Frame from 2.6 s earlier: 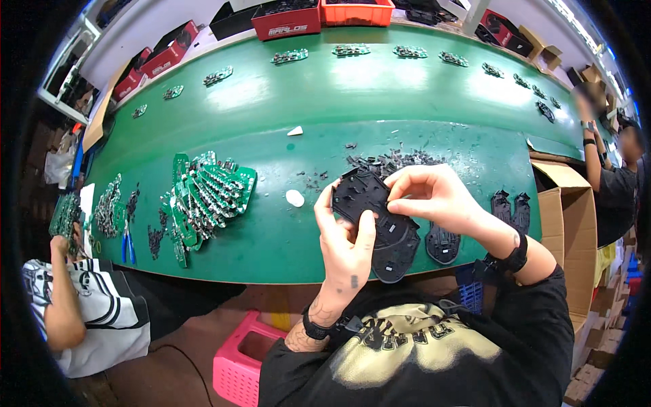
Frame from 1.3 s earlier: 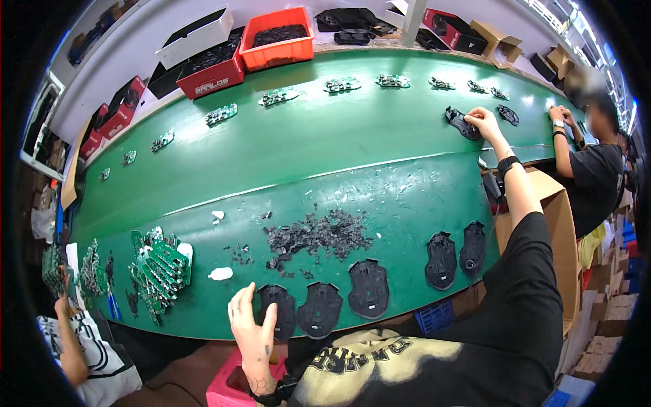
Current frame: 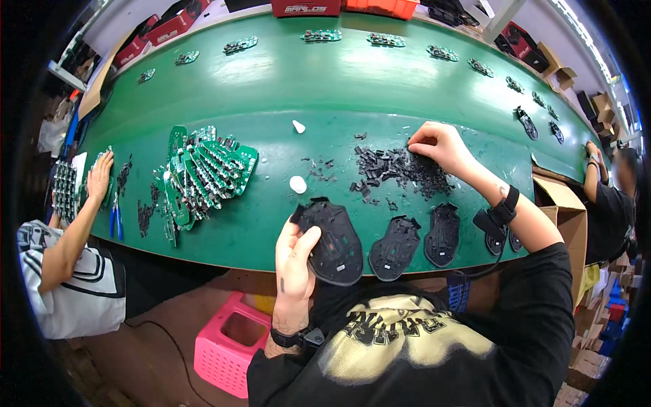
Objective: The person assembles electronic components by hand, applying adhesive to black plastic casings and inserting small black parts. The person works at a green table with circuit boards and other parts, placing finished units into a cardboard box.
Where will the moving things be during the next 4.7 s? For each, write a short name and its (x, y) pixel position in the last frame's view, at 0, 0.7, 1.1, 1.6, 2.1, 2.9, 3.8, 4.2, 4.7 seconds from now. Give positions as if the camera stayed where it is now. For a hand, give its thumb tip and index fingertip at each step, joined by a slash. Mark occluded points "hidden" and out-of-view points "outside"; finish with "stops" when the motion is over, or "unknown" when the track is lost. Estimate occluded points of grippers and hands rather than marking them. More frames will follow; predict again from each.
black plastic mouse casing: (331, 241) (357, 217) (360, 215) (338, 222) (333, 223) (413, 176) (459, 169) (471, 112) (501, 112)
left hand: (316, 228)/(316, 207) (345, 208)/(341, 183) (349, 206)/(344, 185) (329, 213)/(322, 195) (322, 219)/(311, 198) (420, 190)/(384, 154) (459, 187)/(438, 144) (428, 189)/(416, 158) (383, 234)/(376, 214)
right hand: (414, 149)/(414, 143) (399, 232)/(391, 224) (398, 231)/(391, 223) (374, 165)/(368, 155) (370, 156)/(365, 153) (425, 171)/(417, 160) (465, 177)/(450, 158) (478, 112)/(471, 103) (505, 107)/(505, 102)

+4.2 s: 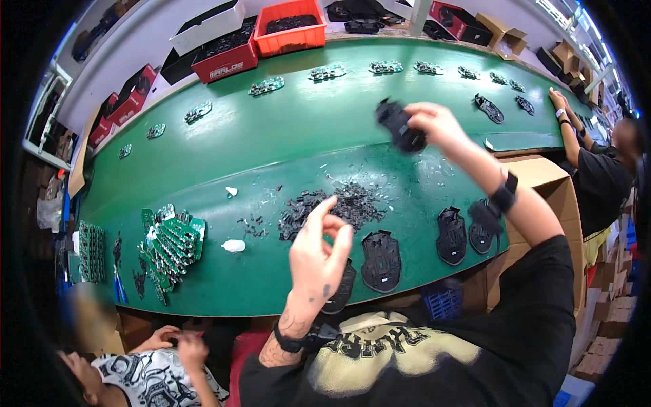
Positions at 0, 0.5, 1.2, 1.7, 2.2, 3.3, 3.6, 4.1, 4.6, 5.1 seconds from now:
black plastic mouse casing: (400, 126) (455, 107) (460, 111) stops
black plastic mouse casing: (341, 285) (341, 285) (302, 286) (279, 278) (278, 277) (276, 281) (275, 282) (276, 282) (279, 281) (262, 285)
left hand: (347, 229)/(331, 200) (321, 274)/(310, 257) (299, 279)/(290, 264) (266, 271)/(264, 253) (274, 276)/(269, 251) unknown
right hand: (411, 122)/(404, 114) (458, 101)/(458, 94) (344, 179)/(340, 172) (331, 180)/(332, 173) (315, 269)/(315, 267) (310, 283)/(305, 279) (312, 289)/(302, 286) (312, 290)/(303, 284) (305, 290)/(299, 280) (299, 232)/(295, 228)

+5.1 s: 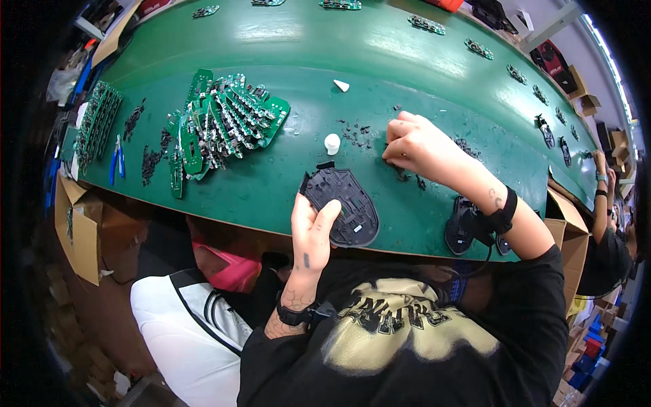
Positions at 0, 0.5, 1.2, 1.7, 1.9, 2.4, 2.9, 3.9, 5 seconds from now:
black plastic mouse casing: (343, 207) (372, 186) (521, 108) (536, 123) stops
black plastic mouse casing: (461, 226) (461, 226) (461, 226) (444, 230) (425, 229) (368, 227) (369, 214) (388, 194) (376, 189)
left hand: (335, 203)/(329, 176) (369, 188)/(348, 158) (461, 223)/(473, 200) (439, 219)/(445, 209) (421, 213)/(419, 181) (363, 211)/(358, 187) (362, 195)/(357, 171) (378, 176)/(365, 148) (361, 175)/(348, 150)
right hand: (395, 162)/(393, 157) (396, 185)/(396, 179) (523, 101)/(523, 97) (524, 87)/(524, 82) (470, 125)/(466, 119) (447, 143)/(441, 137) (450, 152)/(448, 146) (422, 216)/(417, 207) (422, 123)/(417, 116)

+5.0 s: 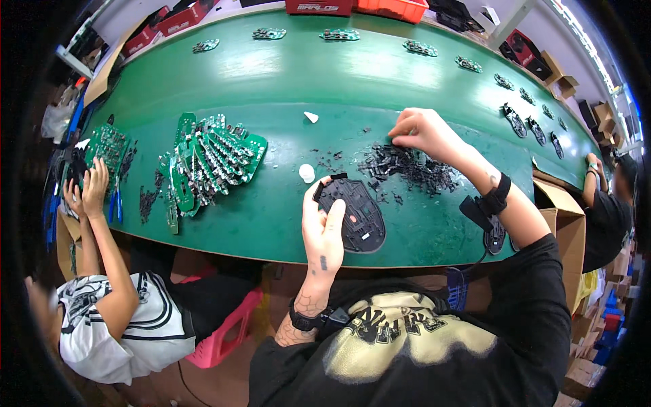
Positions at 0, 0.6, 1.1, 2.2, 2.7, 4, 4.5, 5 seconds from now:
black plastic mouse casing: (354, 214) (365, 205) (403, 178) (478, 104) (495, 111) stops
black plastic mouse casing: (494, 235) hidden hidden (456, 232) (410, 235) (365, 227) (355, 233) (353, 222)
left hand: (340, 202)/(327, 178) (354, 200)/(328, 164) (400, 179)/(381, 147) (451, 245)/(456, 232) (413, 231)/(405, 210) (356, 208)/(351, 192) (340, 216)/(329, 197) (338, 213)/(324, 193)
right hand: (399, 141)/(394, 135) (400, 168)/(394, 165) (424, 173)/(420, 162) (476, 98)/(474, 93) (414, 155)/(413, 149) (391, 238)/(391, 231) (387, 191)/(384, 184) (393, 181)/(387, 173)

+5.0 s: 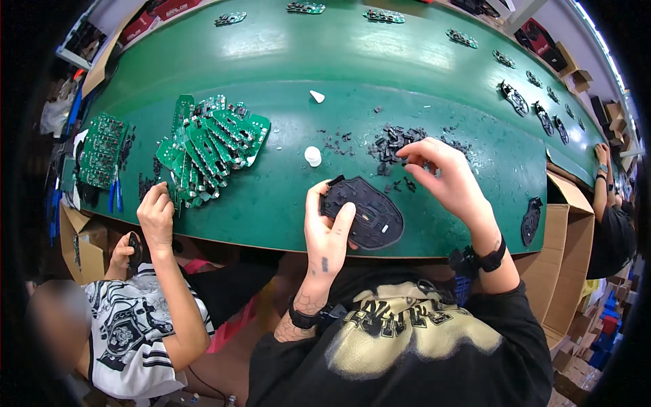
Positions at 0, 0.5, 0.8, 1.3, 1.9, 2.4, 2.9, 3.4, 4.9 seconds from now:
black plastic mouse casing: (365, 213) (399, 192) (418, 188) (460, 74) (490, 84) stops
black plastic mouse casing: (531, 222) (531, 222) (531, 222) (531, 222) (531, 222) (483, 235) (428, 238) (352, 229) (352, 221)
left hand: (349, 204)/(334, 181) (396, 189)/(378, 155) (421, 187)/(408, 151) (403, 205)/(391, 174) (513, 255)/(526, 240) (471, 225)/(481, 201) (417, 231)/(412, 211) (352, 211)/(333, 181) (348, 200)/(341, 177)
right hand: (411, 171)/(404, 162) (422, 183)/(425, 175) (436, 180)/(429, 169) (467, 69)/(466, 64) (580, 246)/(577, 231) (505, 195)/(505, 187) (464, 181)/(464, 175) (450, 198)/(449, 193) (395, 191)/(387, 180)

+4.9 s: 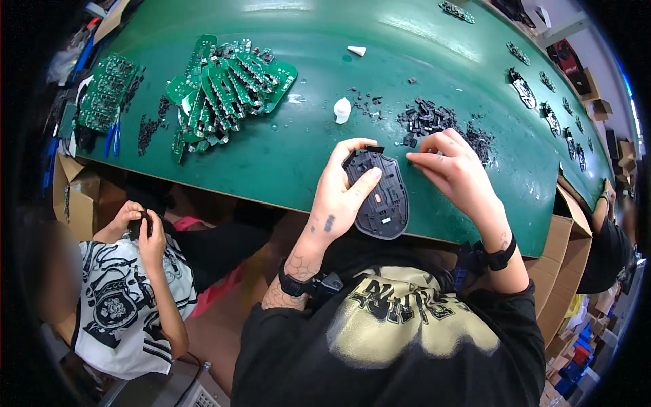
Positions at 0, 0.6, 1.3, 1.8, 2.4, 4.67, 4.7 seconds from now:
black plastic mouse casing: (377, 193) (382, 184) (428, 174) (465, 56) (504, 71) stops
left hand: (378, 170)/(372, 144) (372, 169)/(362, 140) (424, 154)/(420, 122) (328, 179)/(302, 145) (456, 229)/(474, 233) (461, 235)/(468, 240) (461, 234)/(468, 240)
right hand: (425, 169)/(418, 156) (420, 178)/(421, 170) (439, 173)/(433, 162) (469, 49)/(471, 50) (592, 224)/(594, 208) (507, 315)/(499, 323) (506, 315)/(498, 322)

